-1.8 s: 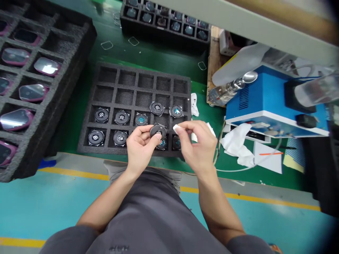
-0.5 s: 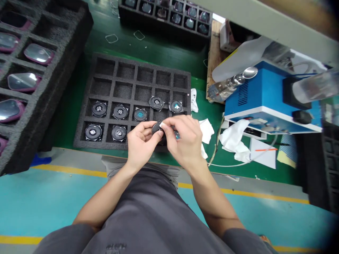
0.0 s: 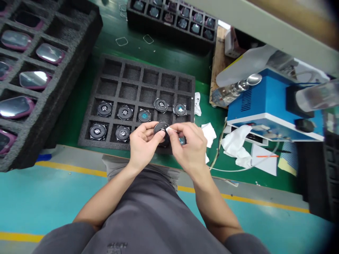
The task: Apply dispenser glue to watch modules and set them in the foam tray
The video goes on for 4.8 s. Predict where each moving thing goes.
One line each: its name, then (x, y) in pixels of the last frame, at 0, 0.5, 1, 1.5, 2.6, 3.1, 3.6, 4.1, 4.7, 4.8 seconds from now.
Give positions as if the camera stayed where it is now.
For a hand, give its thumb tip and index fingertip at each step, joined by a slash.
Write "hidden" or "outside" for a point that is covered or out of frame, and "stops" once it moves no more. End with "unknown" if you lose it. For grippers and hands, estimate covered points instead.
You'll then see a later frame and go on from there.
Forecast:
small folded white wipe: (168, 130) (178, 124) (169, 126) (179, 133) (168, 128) (167, 130) (165, 128) (175, 129) (170, 113) (175, 116)
left hand: (167, 131)/(160, 124) (168, 131)/(162, 124) (170, 136)/(164, 127) (168, 132)/(163, 124) (168, 131)/(159, 123) (167, 132)/(159, 124) (164, 133)/(157, 125) (161, 129)/(154, 121) (167, 132)/(159, 123) (167, 131)/(160, 123)
right hand: (168, 127)/(167, 130) (181, 125)/(179, 121) (171, 127)/(169, 127) (183, 135)/(179, 135) (170, 128)/(170, 132) (170, 127)/(168, 131) (167, 127)/(166, 130) (179, 128)/(178, 132) (173, 116)/(171, 117) (178, 117)/(176, 116)

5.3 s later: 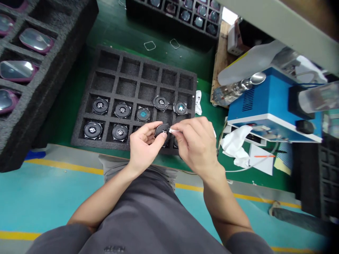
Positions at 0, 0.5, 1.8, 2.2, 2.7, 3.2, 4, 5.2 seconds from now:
round black watch module: (163, 132) (165, 135) (163, 133) (162, 130) (164, 130) (165, 128) (164, 115) (163, 116)
round black watch module: (161, 102) (161, 102) (161, 102) (161, 102) (161, 102) (161, 102) (161, 102) (162, 128)
small folded white wipe: (172, 131) (173, 126) (171, 137) (186, 145) (181, 119) (177, 118) (231, 122) (170, 122)
left hand: (168, 134)/(164, 124) (169, 138)/(167, 127) (168, 135)/(164, 124) (170, 132)/(163, 122) (176, 132)/(161, 125) (178, 132)/(161, 124) (169, 121)/(164, 107) (171, 132)/(164, 120)
right hand: (175, 130)/(172, 131) (176, 127)/(172, 127) (174, 137)/(171, 138) (189, 146)/(189, 146) (184, 120)/(180, 120) (181, 119)/(175, 119) (236, 123)/(231, 121) (173, 122)/(168, 124)

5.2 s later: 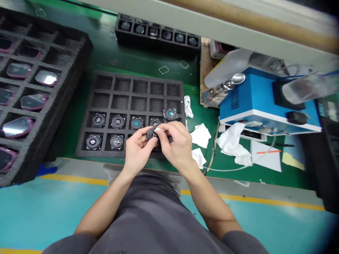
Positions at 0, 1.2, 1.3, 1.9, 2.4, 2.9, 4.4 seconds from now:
round black watch module: (153, 135) (151, 135) (151, 135) (151, 135) (150, 135) (148, 133) (146, 133)
left hand: (160, 137)/(154, 127) (157, 139)/(153, 128) (156, 139)/(153, 128) (158, 140)/(155, 129) (154, 136)/(151, 127) (154, 136)/(149, 127) (153, 134)/(146, 124)

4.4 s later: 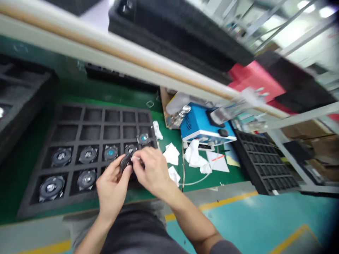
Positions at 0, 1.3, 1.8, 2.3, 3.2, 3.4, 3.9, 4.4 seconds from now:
round black watch module: (126, 163) (129, 163) (134, 163) (156, 149) (151, 148) stops
black watch module with teal center: (144, 139) (144, 139) (144, 139) (144, 139) (147, 138) (146, 138) (138, 159) (134, 162)
small folded white wipe: (133, 159) (146, 162) (158, 147) (194, 152) (191, 151) (186, 151) (154, 159) (140, 159)
left hand: (134, 164)/(126, 154) (132, 165)/(127, 155) (142, 166)/(135, 158) (160, 151)/(160, 144) (149, 144)/(146, 133) (150, 145)/(145, 134) (145, 162)/(134, 153) (141, 166)/(133, 157)
right hand: (136, 157)/(135, 160) (148, 163)/(147, 165) (161, 147)/(158, 149) (197, 152)/(193, 152) (193, 152)/(191, 152) (189, 153)/(187, 153) (157, 160)/(154, 160) (142, 158)/(141, 160)

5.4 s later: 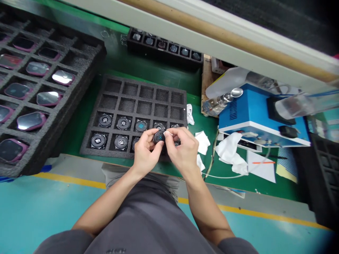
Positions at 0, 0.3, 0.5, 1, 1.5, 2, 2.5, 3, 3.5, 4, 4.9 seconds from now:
small folded white wipe: (166, 133) (172, 139) (175, 135) (173, 124) (172, 136) (164, 134) (162, 130) (168, 136) (168, 127) (158, 138) (170, 130)
left hand: (165, 143)/(159, 132) (164, 138)/(155, 129) (164, 138)/(155, 129) (165, 140)/(157, 130) (165, 138)/(158, 129) (162, 138)/(155, 129) (160, 139)/(153, 128) (159, 137)/(151, 126) (159, 136)/(151, 127) (155, 134)/(151, 126) (155, 134)/(152, 126)
right hand: (169, 133)/(166, 135) (175, 138)/(172, 141) (179, 137)/(176, 137) (176, 125)/(172, 125) (174, 136)/(173, 136) (166, 131)/(164, 135) (165, 132)/(164, 135) (170, 135)/(169, 136) (170, 127)/(169, 129) (161, 135)/(159, 138) (173, 132)/(171, 133)

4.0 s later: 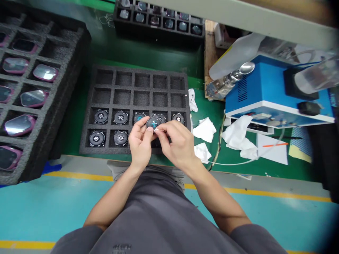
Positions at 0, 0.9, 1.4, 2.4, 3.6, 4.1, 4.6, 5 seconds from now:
black watch module with teal center: (154, 124) (154, 125) (153, 124) (153, 125) (158, 123) (160, 121) (164, 120) (161, 121)
small folded white wipe: (157, 130) (170, 120) (166, 123) (175, 125) (192, 70) hidden hidden hidden
white glue applicator with black tip: hidden hidden hidden hidden (190, 117) (190, 117) (197, 108) (205, 100)
left hand: (154, 126)/(149, 118) (153, 126)/(149, 118) (151, 128)/(147, 118) (150, 127)/(148, 118) (157, 125)/(151, 115) (161, 123)/(154, 112) (166, 122)/(156, 111) (162, 123)/(154, 112)
right hand: (160, 127)/(158, 130) (173, 122)/(170, 123) (169, 122)/(167, 125) (177, 120)/(174, 122) (199, 68)/(195, 66) (203, 88)/(198, 85) (198, 114)/(195, 111) (205, 108)/(202, 108)

